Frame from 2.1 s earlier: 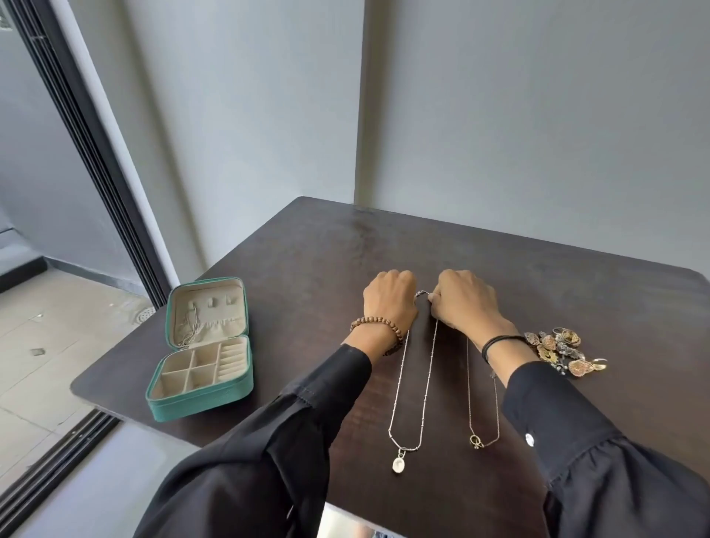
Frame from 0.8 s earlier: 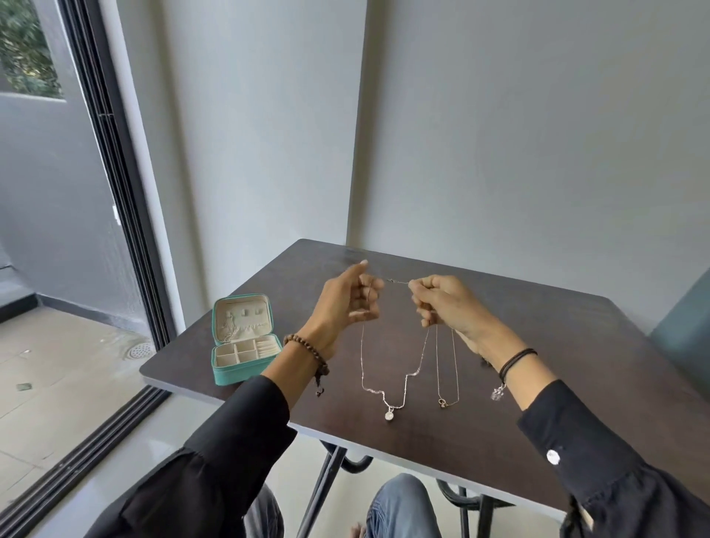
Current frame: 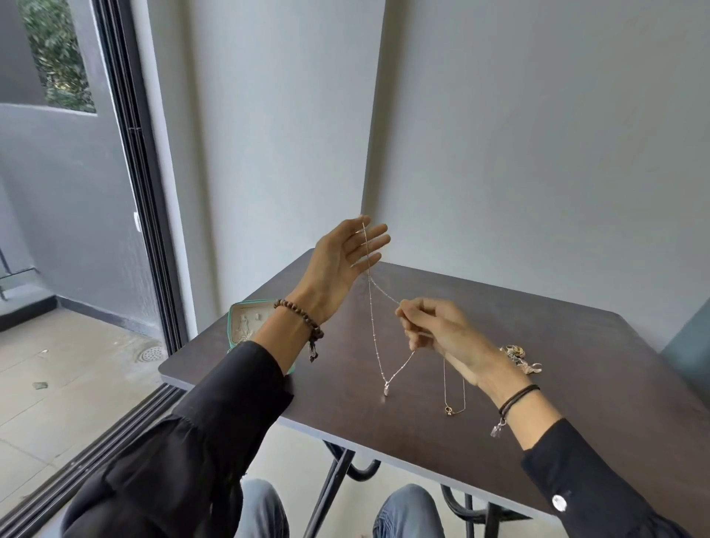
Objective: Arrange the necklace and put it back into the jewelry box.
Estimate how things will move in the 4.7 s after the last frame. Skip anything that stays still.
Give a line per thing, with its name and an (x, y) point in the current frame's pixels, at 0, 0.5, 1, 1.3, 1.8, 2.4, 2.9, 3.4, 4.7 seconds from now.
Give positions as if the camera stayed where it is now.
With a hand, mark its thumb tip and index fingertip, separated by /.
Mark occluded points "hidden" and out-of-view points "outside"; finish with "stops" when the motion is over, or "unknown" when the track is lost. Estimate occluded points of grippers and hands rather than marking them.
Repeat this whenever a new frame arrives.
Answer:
silver pendant necklace: (383, 327) (405, 316) (402, 296) (397, 282) (395, 285) (401, 294) (399, 280) (397, 292) (357, 299)
left hand: (361, 223)/(374, 223) (388, 235)/(414, 263) (384, 215)/(418, 238) (386, 210)/(410, 228) (378, 227)/(384, 227) (387, 232)/(410, 273) (397, 229)/(423, 272) (384, 234)/(412, 274) (358, 266)/(352, 289)
right hand: (401, 304)/(393, 319) (395, 242)/(402, 258) (416, 265)/(400, 302) (402, 292)/(395, 318) (413, 292)/(403, 307) (414, 256)/(410, 265) (411, 261)/(400, 265) (409, 278)/(403, 261) (364, 263)/(362, 286)

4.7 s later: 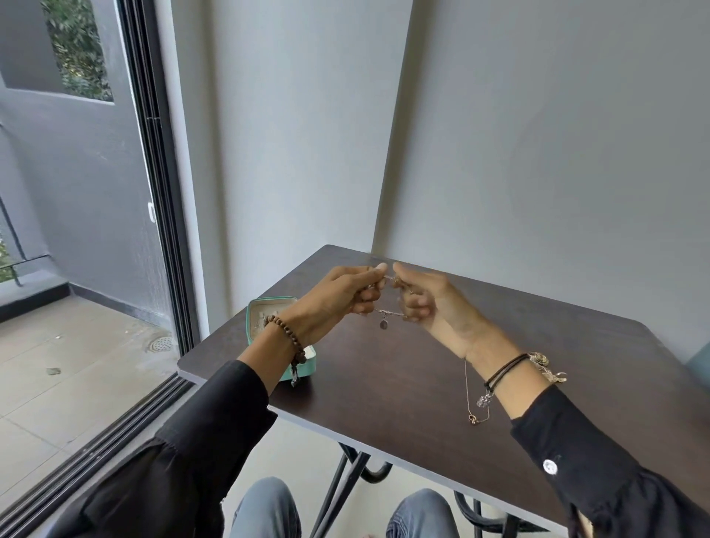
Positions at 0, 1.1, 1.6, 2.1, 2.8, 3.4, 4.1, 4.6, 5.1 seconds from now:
silver pendant necklace: (386, 302) (333, 301) (303, 299) (282, 302) (281, 319) stops
left hand: (388, 267)/(382, 291) (335, 261)/(340, 289) (251, 287)/(256, 296) (247, 303)/(251, 311) (253, 302)/(262, 306) stops
right hand: (394, 265)/(391, 288) (337, 268)/(334, 287) (294, 264)/(295, 279) (272, 268)/(276, 285) (274, 290)/(278, 301) (275, 296)/(286, 297) (272, 294)/(286, 295) (279, 299)/(285, 300) (285, 297)/(287, 297)

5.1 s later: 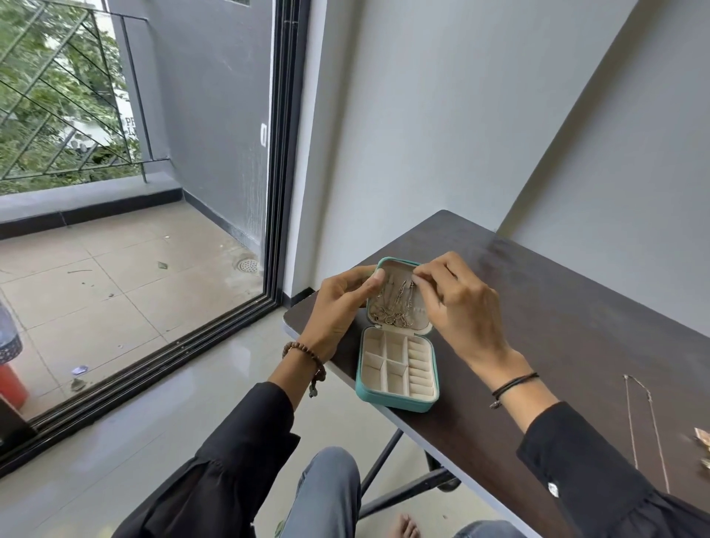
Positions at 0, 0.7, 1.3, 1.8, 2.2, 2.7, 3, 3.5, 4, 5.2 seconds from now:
thin gold necklace: (645, 430) (645, 430) (645, 430) (645, 430) (645, 430) (645, 430) (645, 430) outside outside hidden
left hand: (379, 274)/(388, 275) (379, 275)/(388, 277) (380, 274)/(385, 281) (385, 275)/(377, 261) (448, 289)/(445, 279) (566, 330)/(564, 327) (600, 362)/(601, 360) (642, 374)/(614, 365) (636, 371)/(625, 372) outside
right hand: (420, 275)/(422, 275) (425, 303)/(421, 304) (413, 328)/(412, 333) (423, 316)/(420, 316) (471, 309)/(469, 308) (607, 350)/(606, 351) (651, 378)/(647, 375) (652, 383)/(645, 387) (658, 393)/(650, 386) (696, 391)/(677, 387)

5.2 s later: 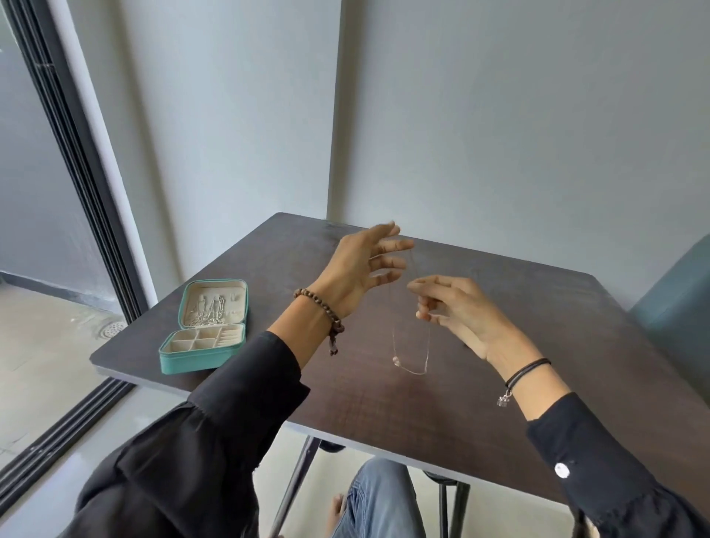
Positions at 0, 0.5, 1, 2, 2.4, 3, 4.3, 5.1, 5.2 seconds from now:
thin gold necklace: (408, 328) (378, 305) (371, 286) (375, 304) (397, 295) (390, 294) (226, 278) (213, 298) (215, 299)
left hand: (394, 225)/(401, 232) (353, 188)/(370, 184) (353, 204)/(360, 199) (389, 213)/(404, 235) (383, 230)/(399, 263) (390, 238)/(388, 250) (184, 265)/(190, 268) (184, 277)/(194, 286) (185, 277)/(199, 288)
right hand: (409, 289)/(406, 291) (404, 312)/(401, 313) (399, 293)/(394, 291) (405, 245)/(401, 258) (424, 227)/(429, 236) (402, 261)/(388, 270) (228, 237)/(227, 245) (214, 256)/(211, 267) (216, 258)/(214, 269)

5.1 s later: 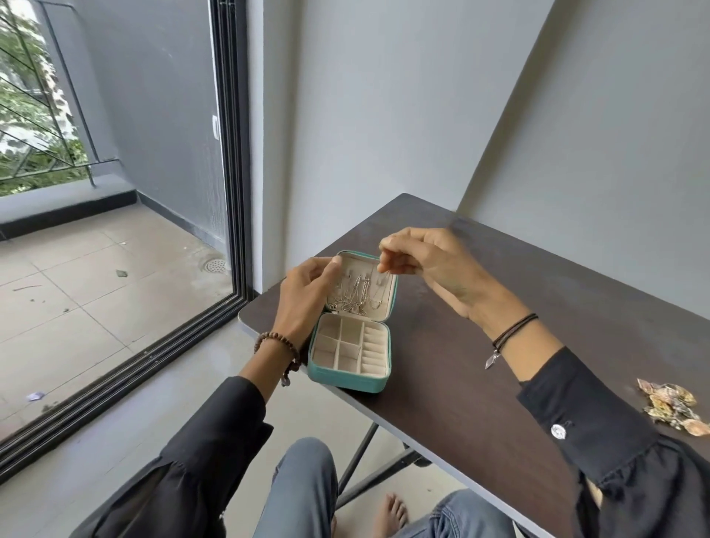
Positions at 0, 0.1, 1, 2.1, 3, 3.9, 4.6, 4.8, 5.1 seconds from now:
thin gold necklace: (380, 291) (382, 291) (385, 297) (385, 290) (384, 291) (609, 368) stops
teal jewelry box: (355, 322) (354, 323) (354, 323) (354, 322) (355, 322) (358, 324) (422, 332) (484, 347) (563, 375)
left hand: (341, 255)/(342, 264) (345, 255)/(349, 268) (340, 257)/(347, 266) (338, 261)/(346, 262) (339, 263)/(346, 261) (340, 258)/(348, 280) (388, 275)/(400, 287) (442, 286)/(457, 299) (524, 314)/(530, 330)
right hand: (386, 243)/(380, 253) (388, 246)/(382, 256) (392, 260)/(389, 269) (390, 261)/(398, 267) (374, 302)/(403, 293) (390, 312)/(403, 304) (446, 327)/(446, 318) (510, 342)/(508, 331) (593, 375)/(588, 363)

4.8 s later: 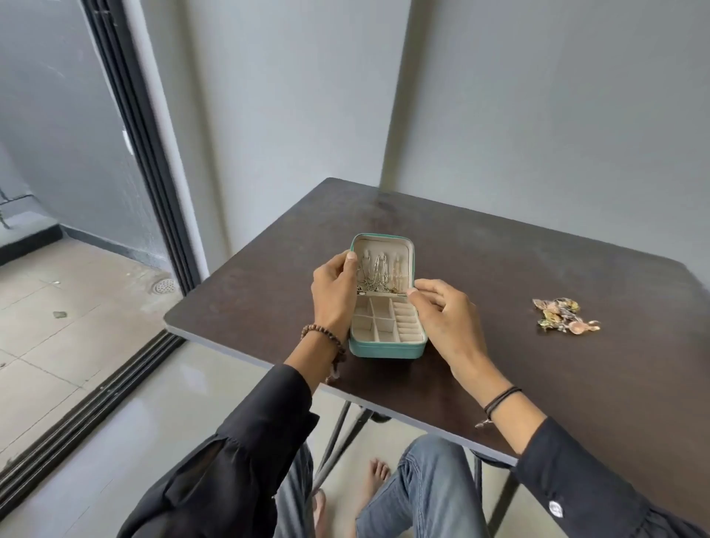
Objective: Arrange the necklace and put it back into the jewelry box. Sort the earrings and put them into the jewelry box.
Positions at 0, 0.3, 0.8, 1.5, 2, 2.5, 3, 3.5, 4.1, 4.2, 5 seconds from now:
teal jewelry box: (386, 297) (453, 307) (480, 311) (477, 311) (477, 312) (475, 313) (478, 312) stops
small earring: hidden hidden hidden hidden (567, 309) (579, 301) (543, 296) (497, 323) (495, 332) stops
left hand: (350, 253)/(367, 262) (424, 263)/(434, 276) (463, 265)/(469, 266) stops
right hand: (411, 289)/(412, 281) (482, 301)/(481, 293) (514, 308)/(511, 303) (583, 297)/(578, 292) (575, 311)/(567, 303) (578, 302)/(580, 299) (551, 302)/(545, 295) (504, 327)/(497, 320) (503, 337)/(494, 328) (502, 337)/(492, 328) (509, 336)/(499, 334)

